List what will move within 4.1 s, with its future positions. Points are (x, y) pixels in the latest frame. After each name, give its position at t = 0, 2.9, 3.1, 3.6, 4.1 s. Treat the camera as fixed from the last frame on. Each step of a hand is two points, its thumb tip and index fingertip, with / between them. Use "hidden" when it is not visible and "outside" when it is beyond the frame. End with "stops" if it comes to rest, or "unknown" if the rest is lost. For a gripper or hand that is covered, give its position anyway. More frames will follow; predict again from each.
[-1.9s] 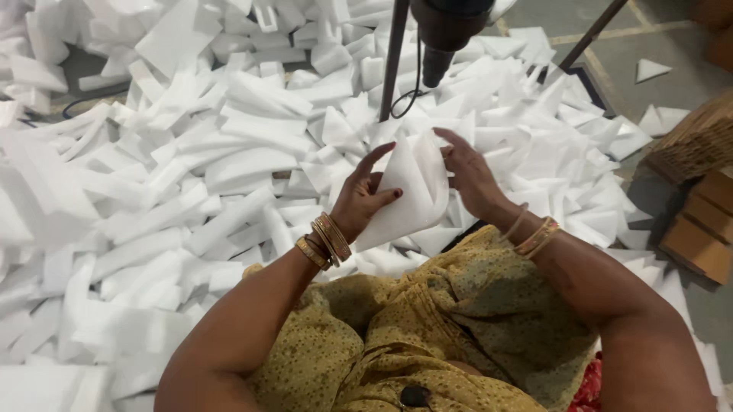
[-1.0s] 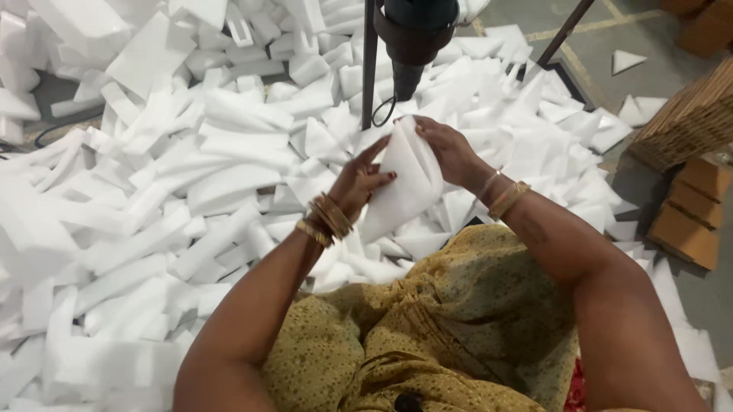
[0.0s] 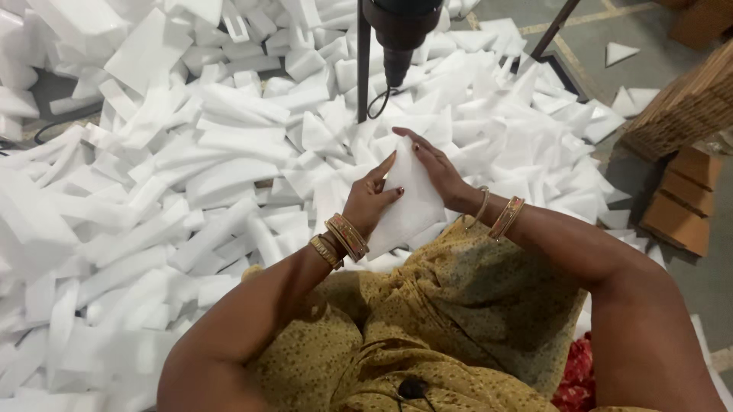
long white foam strip: hidden hidden (276, 228) (288, 216) (326, 206)
left hand: (402, 191)/(396, 152) (273, 219)/(266, 215) (295, 239)/(272, 236) (296, 229)/(275, 219) (322, 189)/(304, 181)
right hand: (417, 148)/(396, 131) (398, 164)/(396, 158) (398, 178)/(408, 171) (389, 198)/(397, 178) (387, 149)/(393, 144)

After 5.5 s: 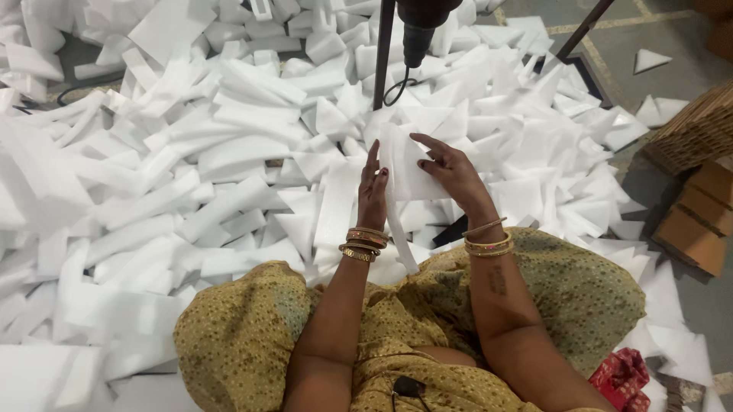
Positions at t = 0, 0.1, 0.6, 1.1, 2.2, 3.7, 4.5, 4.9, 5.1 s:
long white foam strip: (391, 197) (390, 198) (399, 187) (410, 119) (377, 204) (331, 213) (373, 202) (375, 201) (380, 201)
white foam triangle: (417, 174) (416, 175) (422, 160) (430, 86) (400, 177) (356, 211) (400, 221) stops
left hand: (386, 172)/(376, 142) (386, 173)/(377, 143) (391, 157)/(384, 129) (400, 85)/(393, 47) (355, 168)/(352, 143) (317, 167)/(311, 158) (367, 171)/(357, 144) (368, 173)/(358, 147) (373, 172)/(364, 145)
right hand: (418, 166)/(411, 136) (417, 166)/(410, 136) (424, 146)/(417, 121) (432, 62)/(426, 44) (402, 167)/(397, 134) (423, 231)/(419, 225) (406, 170)/(397, 143) (407, 173)/(399, 149) (410, 173)/(401, 143)

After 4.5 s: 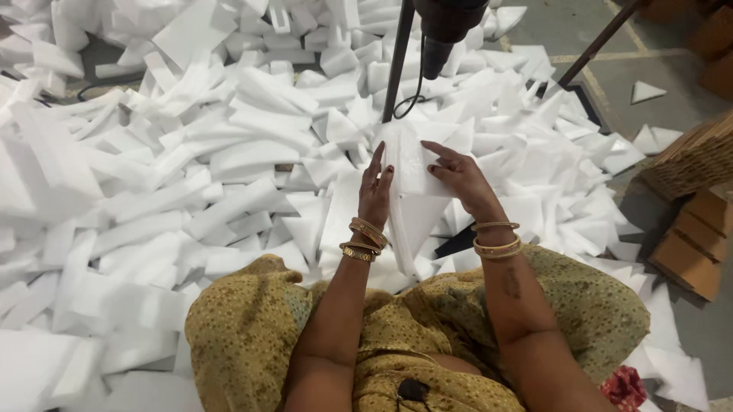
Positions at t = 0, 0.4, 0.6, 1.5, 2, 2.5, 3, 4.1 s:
long white foam strip: (395, 200) (397, 200) (401, 200) (430, 168) (410, 201) (393, 204) (412, 222) (425, 195)
white foam triangle: (420, 220) (421, 221) (424, 220) (458, 188) (437, 219) (424, 228) (382, 180) hidden
white foam triangle: (420, 169) (421, 174) (424, 172) (456, 136) (435, 171) (427, 179) (424, 166) hidden
left hand: (391, 170)/(382, 144) (391, 172)/(383, 147) (396, 172)/(388, 146) (414, 129)/(418, 101) (395, 171)/(395, 138) (393, 170)/(389, 144) (401, 189)/(432, 184) (422, 202)/(410, 155)
right hand: (430, 170)/(422, 145) (430, 174)/(422, 151) (433, 174)/(425, 145) (468, 130)/(461, 105) (443, 166)/(431, 135) (452, 152)/(439, 133) (455, 161)/(437, 136) (435, 151)/(426, 139)

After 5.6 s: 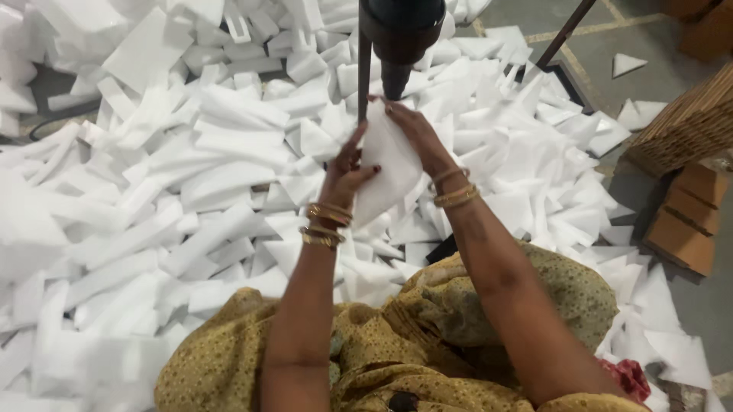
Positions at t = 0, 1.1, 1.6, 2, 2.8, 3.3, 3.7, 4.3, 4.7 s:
long white foam strip: (387, 166) (387, 220) (360, 203) (349, 206) (389, 205) (390, 195) (375, 120) (390, 185) (389, 211)
left hand: (375, 172)/(364, 122) (382, 222)/(373, 172) (348, 200)/(329, 164) (335, 198)/(314, 162) (383, 216)/(372, 173) (381, 203)/(373, 161) (372, 111)/(367, 66) (382, 189)/(381, 146) (386, 211)/(388, 163)
right hand: (391, 113)/(372, 105) (399, 170)/(382, 151) (379, 212)/(370, 173) (373, 235)/(370, 181) (405, 167)/(392, 152) (423, 146)/(391, 141) (437, 55)/(396, 54) (433, 158)/(400, 123) (421, 192)/(398, 151)

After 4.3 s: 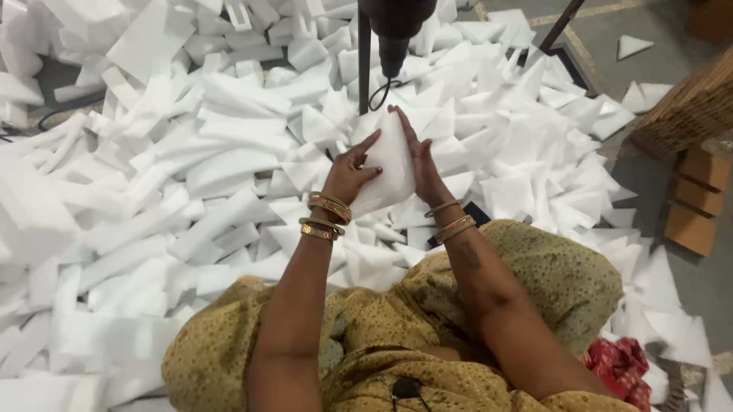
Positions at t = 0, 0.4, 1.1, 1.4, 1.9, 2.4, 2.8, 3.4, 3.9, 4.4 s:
long white foam strip: (387, 168) (386, 194) (383, 200) (385, 201) (385, 206) (393, 210) (365, 184) (372, 99) (378, 164) (373, 173)
left hand: (380, 173)/(379, 130) (384, 195)/(385, 148) (379, 182)/(376, 147) (384, 184)/(377, 145) (391, 192)/(380, 149) (396, 197)/(389, 155) (356, 171)/(332, 132) (360, 94)/(317, 75) (373, 169)/(332, 137) (372, 180)/(326, 146)
right hand: (428, 139)/(397, 107) (416, 172)/(395, 134) (438, 158)/(388, 133) (429, 157)/(388, 132) (411, 166)/(390, 128) (455, 136)/(417, 112) (425, 141)/(390, 138) (435, 135)/(416, 131) (391, 166)/(390, 136) (390, 174)/(388, 150)

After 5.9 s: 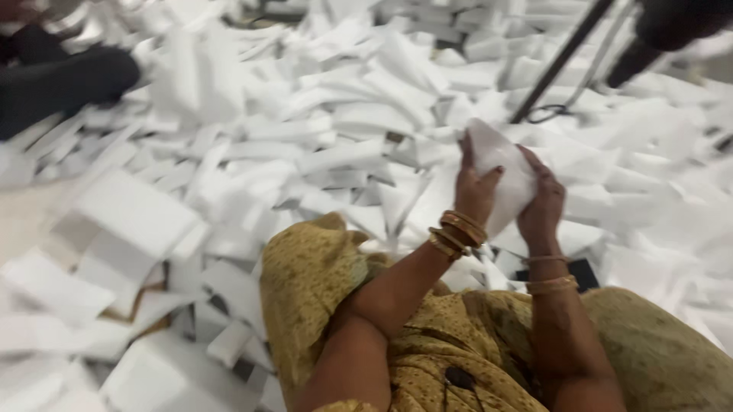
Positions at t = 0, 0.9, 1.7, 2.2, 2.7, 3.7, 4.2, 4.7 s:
long white foam strip: (504, 174) (489, 172) (375, 144) hidden hidden hidden hidden hidden
long white foam strip: hidden hidden hidden hidden hidden hidden (325, 188) (401, 183)
white foam triangle: hidden hidden hidden hidden hidden hidden (459, 201) (471, 158)
left hand: (500, 171)/(464, 130) (489, 167)/(456, 133) (358, 128)/(367, 119) (128, 151)/(108, 137) (284, 89)/(289, 87) (352, 180)/(350, 169) (364, 192)/(363, 190) (407, 138)/(392, 126)
right hand: (545, 169)/(522, 151) (509, 167)/(506, 152) (516, 167)/(509, 160) (469, 215)/(467, 216) (448, 242)/(454, 234) (484, 204)/(500, 197) (463, 221)/(470, 212) (496, 192)/(488, 181)

